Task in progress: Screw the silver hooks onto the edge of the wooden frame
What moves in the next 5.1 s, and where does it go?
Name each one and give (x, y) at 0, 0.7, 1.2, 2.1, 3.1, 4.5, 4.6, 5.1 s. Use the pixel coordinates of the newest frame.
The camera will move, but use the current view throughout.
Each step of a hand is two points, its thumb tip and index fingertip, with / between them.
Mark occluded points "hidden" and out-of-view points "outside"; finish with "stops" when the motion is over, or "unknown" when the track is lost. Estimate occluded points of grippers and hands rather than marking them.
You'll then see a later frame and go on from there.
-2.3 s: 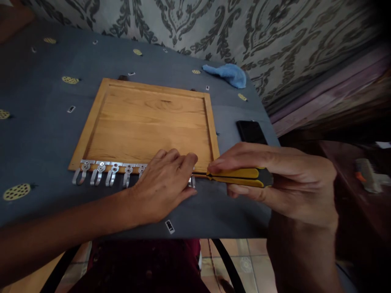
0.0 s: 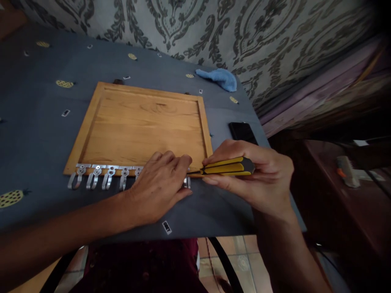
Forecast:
yellow and black screwdriver: (223, 167) (225, 167) (253, 164) (228, 166) (228, 173) (242, 156) (268, 152) (233, 162)
right hand: (199, 179)/(208, 167) (204, 181)/(205, 160) (217, 167)/(231, 162) (206, 177)/(208, 165) (206, 181)/(214, 167) (217, 157)/(219, 159) (244, 150)/(239, 150) (208, 164)/(212, 175)

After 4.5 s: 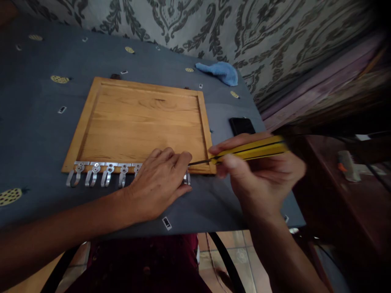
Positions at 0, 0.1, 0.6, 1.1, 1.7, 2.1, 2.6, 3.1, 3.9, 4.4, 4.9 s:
yellow and black screwdriver: (244, 151) (272, 147) (235, 158) (227, 165) (224, 164) (226, 167) (223, 163) (252, 167) (234, 170) (229, 170) (225, 166)
right hand: (218, 152)/(220, 154) (247, 145)/(241, 145) (208, 160)/(213, 171) (204, 175)/(204, 167) (197, 168)/(203, 164) (205, 176)/(199, 163) (197, 168)/(199, 166) (235, 167)/(227, 160) (215, 172)/(214, 164) (214, 177)/(207, 166) (204, 171)/(205, 169)

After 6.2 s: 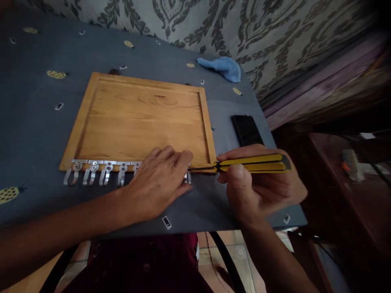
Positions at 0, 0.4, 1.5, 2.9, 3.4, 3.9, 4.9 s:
yellow and black screwdriver: (246, 164) (240, 163) (230, 168) (225, 155) (225, 161) (196, 159) (213, 155)
left hand: (188, 183)/(188, 166) (188, 184)/(188, 166) (193, 181)/(189, 165) (226, 162)/(245, 148) (230, 165)/(233, 157) (205, 165)/(193, 154) (206, 161)/(231, 143)
right hand: (227, 162)/(227, 161) (219, 163)/(224, 161) (205, 170)/(203, 163) (191, 187)/(189, 166) (190, 187)/(188, 167) (190, 185)/(188, 167) (184, 183)/(187, 166)

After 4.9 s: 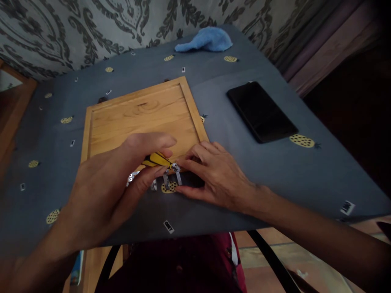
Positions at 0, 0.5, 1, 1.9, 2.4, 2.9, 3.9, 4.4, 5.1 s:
yellow and black screwdriver: (159, 160) (156, 160) (156, 160) (156, 159) (155, 162) (154, 160) (152, 157) (152, 158) (111, 156)

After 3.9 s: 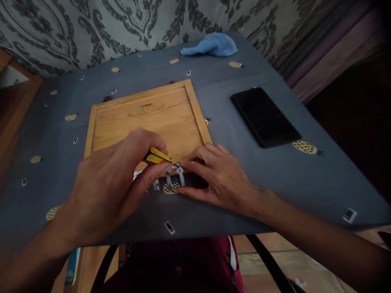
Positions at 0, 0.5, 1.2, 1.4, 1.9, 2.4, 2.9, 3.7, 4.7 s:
yellow and black screwdriver: (159, 156) (159, 158) (119, 154) (107, 152) (121, 161) (145, 163) (150, 162) (135, 153) (147, 167)

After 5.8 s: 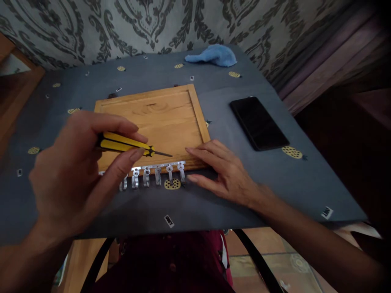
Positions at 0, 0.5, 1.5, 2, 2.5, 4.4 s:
yellow and black screwdriver: (128, 145) (72, 129) (123, 126) (192, 119) (204, 131) (175, 135)
left hand: (136, 150)/(137, 133) (73, 124)/(66, 121) (129, 136)/(129, 126) (73, 100)/(70, 108) (90, 114)/(87, 117) (91, 120)/(89, 120)
right hand: (189, 176)/(183, 152) (201, 152)/(192, 145) (137, 149)/(120, 122) (190, 115)/(183, 110) (199, 134)/(192, 126) (164, 149)/(164, 145)

